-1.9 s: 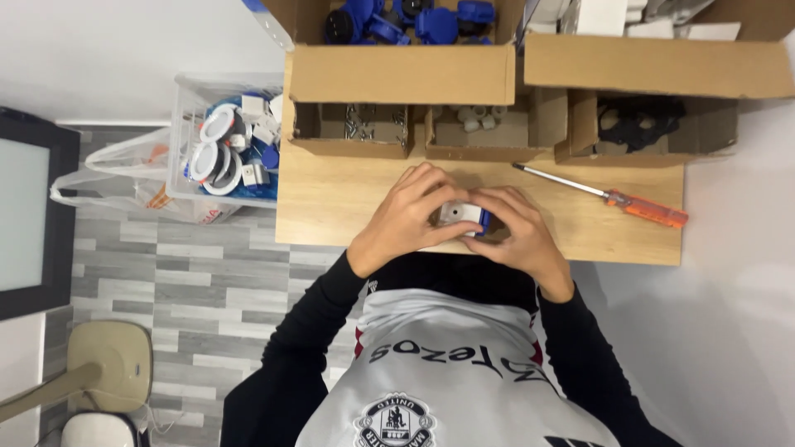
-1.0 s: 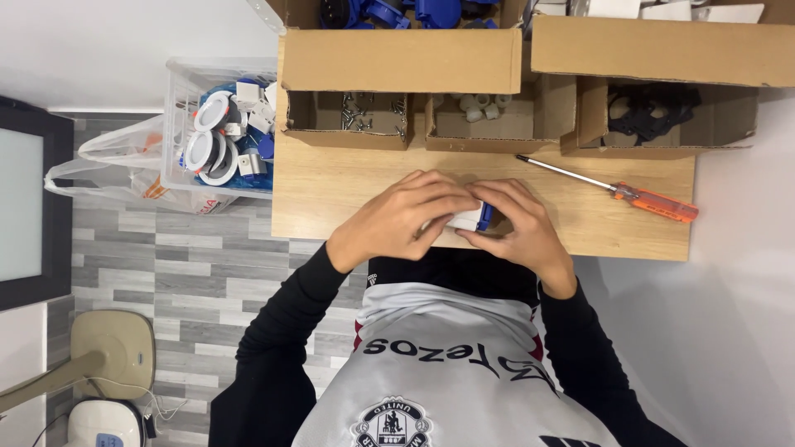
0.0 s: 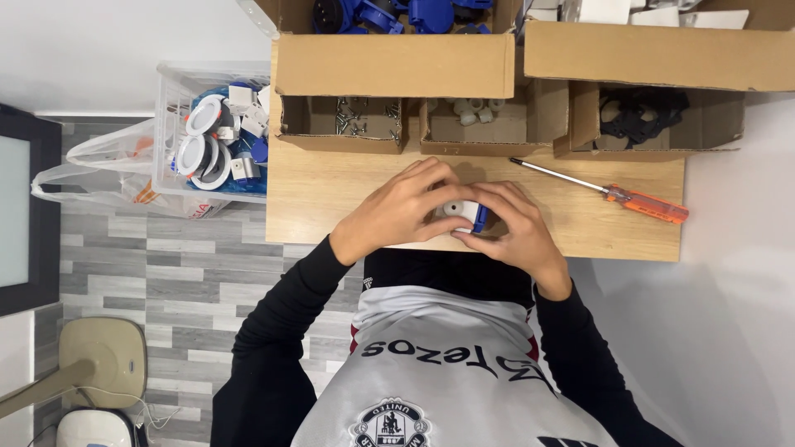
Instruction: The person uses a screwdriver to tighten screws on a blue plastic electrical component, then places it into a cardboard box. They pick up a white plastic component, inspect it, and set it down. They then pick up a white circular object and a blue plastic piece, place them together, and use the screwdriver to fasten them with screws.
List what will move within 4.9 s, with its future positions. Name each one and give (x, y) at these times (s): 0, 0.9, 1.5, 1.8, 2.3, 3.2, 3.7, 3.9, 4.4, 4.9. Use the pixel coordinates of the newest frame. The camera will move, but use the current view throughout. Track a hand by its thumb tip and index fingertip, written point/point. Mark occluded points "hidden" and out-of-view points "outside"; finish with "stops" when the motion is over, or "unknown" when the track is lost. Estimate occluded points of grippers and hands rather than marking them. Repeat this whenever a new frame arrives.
small white plastic cap nut: (452, 207) hidden hidden hidden (431, 158) (421, 141) (453, 127) (452, 128) stops
left hand: (470, 223)/(475, 196) (463, 222)/(467, 213) (458, 223)/(459, 217) (465, 215)/(460, 201) (429, 155)/(453, 151) (411, 131)/(441, 132) (460, 135)/(472, 140) (460, 136)/(472, 142) (488, 242)/(476, 201) (479, 230)/(473, 197)
right hand: (456, 229)/(464, 192) (457, 228)/(463, 193) (457, 228)/(463, 190) (455, 228)/(463, 193) (456, 230)/(460, 189) (456, 232)/(460, 189) (456, 229)/(461, 189) (456, 229)/(461, 187) (565, 214)/(585, 187) (632, 220)/(636, 210)

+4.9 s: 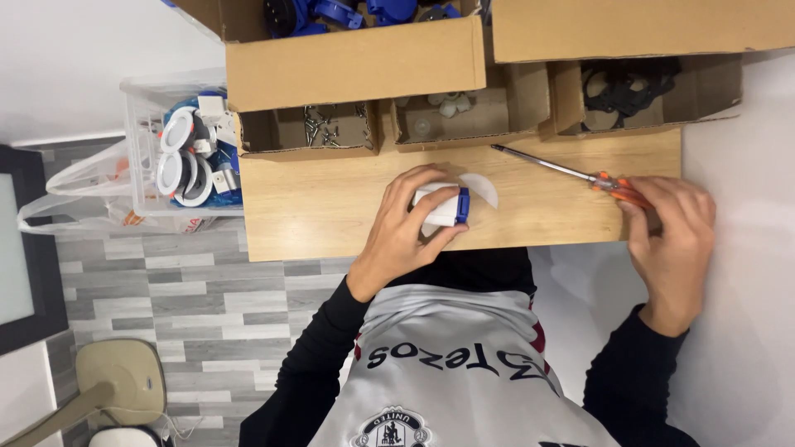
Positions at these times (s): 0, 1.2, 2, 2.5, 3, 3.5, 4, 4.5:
orange-handled screwdriver: (596, 181) (573, 225) (566, 228) stops
left hand: (467, 226)/(456, 191) (460, 215)/(447, 175) stops
right hand: (629, 195)/(633, 184) (629, 231)/(640, 223) (609, 243)/(619, 232) (606, 230)/(602, 225) (605, 239)/(604, 213) (597, 242)/(614, 225) (601, 243)/(613, 233) (600, 238)/(602, 228)

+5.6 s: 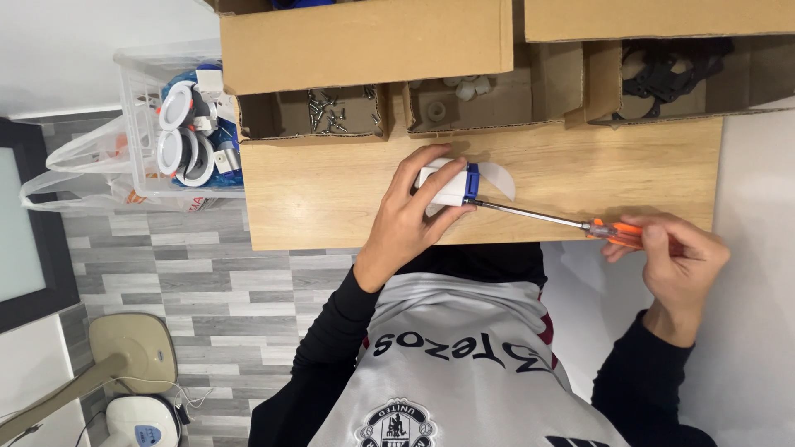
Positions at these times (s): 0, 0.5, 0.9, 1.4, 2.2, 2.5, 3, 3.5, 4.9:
orange-handled screwdriver: (585, 226) (590, 224) (591, 228) (589, 229) (588, 230) (590, 223) (593, 224) (609, 228) (618, 221)
small metal screw: (475, 202) (477, 201) (476, 201) (476, 202) (475, 201) (475, 201) (477, 199) (489, 209) hidden
left hand: (475, 205)/(462, 161) (476, 206)/(463, 161) (476, 203)/(463, 160) (476, 203)/(463, 158) (476, 203)/(463, 156) (478, 203)/(463, 156) (479, 202)/(466, 157) (483, 208)/(484, 201) (473, 208)/(462, 185)
right hand: (645, 221)/(627, 221) (621, 246)/(640, 227) (633, 244)/(642, 227) (646, 229)/(629, 223) (629, 234)/(630, 224) (616, 247)/(644, 218) (621, 247)/(639, 244) (641, 252)/(663, 254) (684, 233)/(697, 224)

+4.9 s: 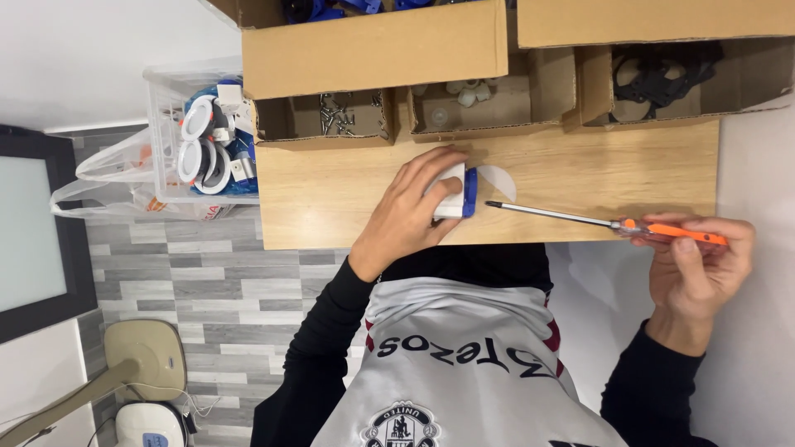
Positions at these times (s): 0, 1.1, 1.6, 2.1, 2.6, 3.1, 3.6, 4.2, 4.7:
orange-handled screwdriver: (615, 225) (586, 227) (585, 226) (581, 231) (580, 232) (581, 230) stops
left hand: (471, 211)/(460, 188) (480, 220)/(472, 188) (479, 220)/(471, 189) (479, 218)/(471, 187) (478, 220)/(470, 188) (478, 218)/(471, 187) (484, 217)/(485, 182) (486, 208)/(483, 176) (469, 206)/(480, 178)
right hand: (680, 235)/(692, 227) (643, 233)/(642, 225) (623, 245)/(641, 242) (623, 239)/(628, 230) (634, 225)/(623, 226) (617, 255)/(624, 220) (609, 245)/(627, 230) (611, 240)/(627, 222) (615, 234)/(629, 221)

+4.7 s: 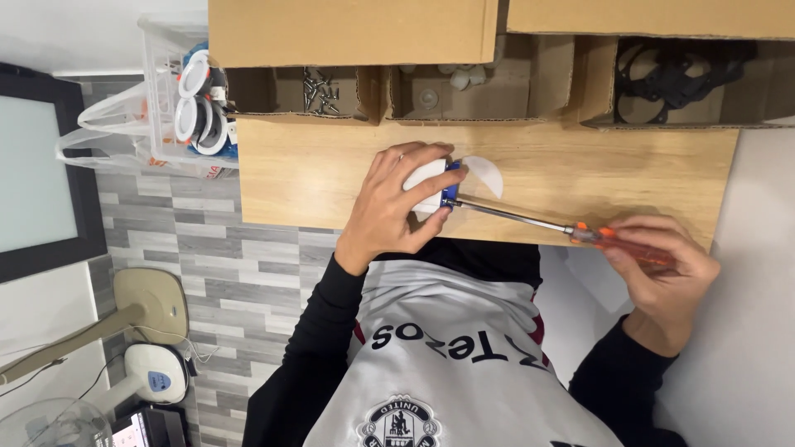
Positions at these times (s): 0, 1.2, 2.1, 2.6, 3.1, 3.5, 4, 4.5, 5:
white and blue electrical socket: (432, 185) (429, 189) (417, 190) (418, 192) (415, 191) (415, 191) (420, 189) (429, 185) (427, 183)
orange-handled screwdriver: (570, 231) (574, 231) (570, 232) (580, 235) (599, 236) (614, 232) (609, 225) (612, 234) (590, 234)
left hand: (448, 203)/(462, 175) (442, 205)/(457, 178) (434, 204)/(449, 181) (439, 205)/(449, 183) (419, 195)/(413, 185) (317, 104)/(298, 112) (443, 224)/(433, 152) (453, 214)/(436, 172) (445, 201)/(447, 185)
right hand: (604, 245)/(621, 233) (610, 240)/(627, 229) (605, 254)/(619, 229) (620, 259)/(636, 246) (639, 263)/(653, 249) (649, 264)/(667, 247) (677, 255)/(689, 241) (699, 248)/(700, 243) (671, 257)/(680, 243)

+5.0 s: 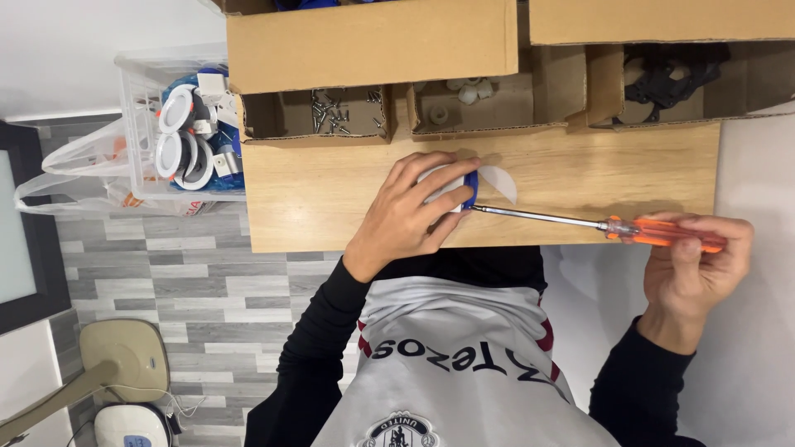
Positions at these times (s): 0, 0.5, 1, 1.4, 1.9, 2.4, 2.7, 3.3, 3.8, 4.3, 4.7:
orange-handled screwdriver: (604, 226) (594, 225) (589, 226) (584, 229) stops
right hand: (687, 239)/(690, 225) (676, 225)/(661, 222) (636, 245)/(653, 226) (654, 237)/(631, 211) (621, 245)/(643, 224) (631, 239)/(643, 225) (630, 247)/(631, 214) (611, 249)/(636, 224) (624, 240)/(639, 228) (625, 237)/(634, 224) (609, 254)/(629, 217)

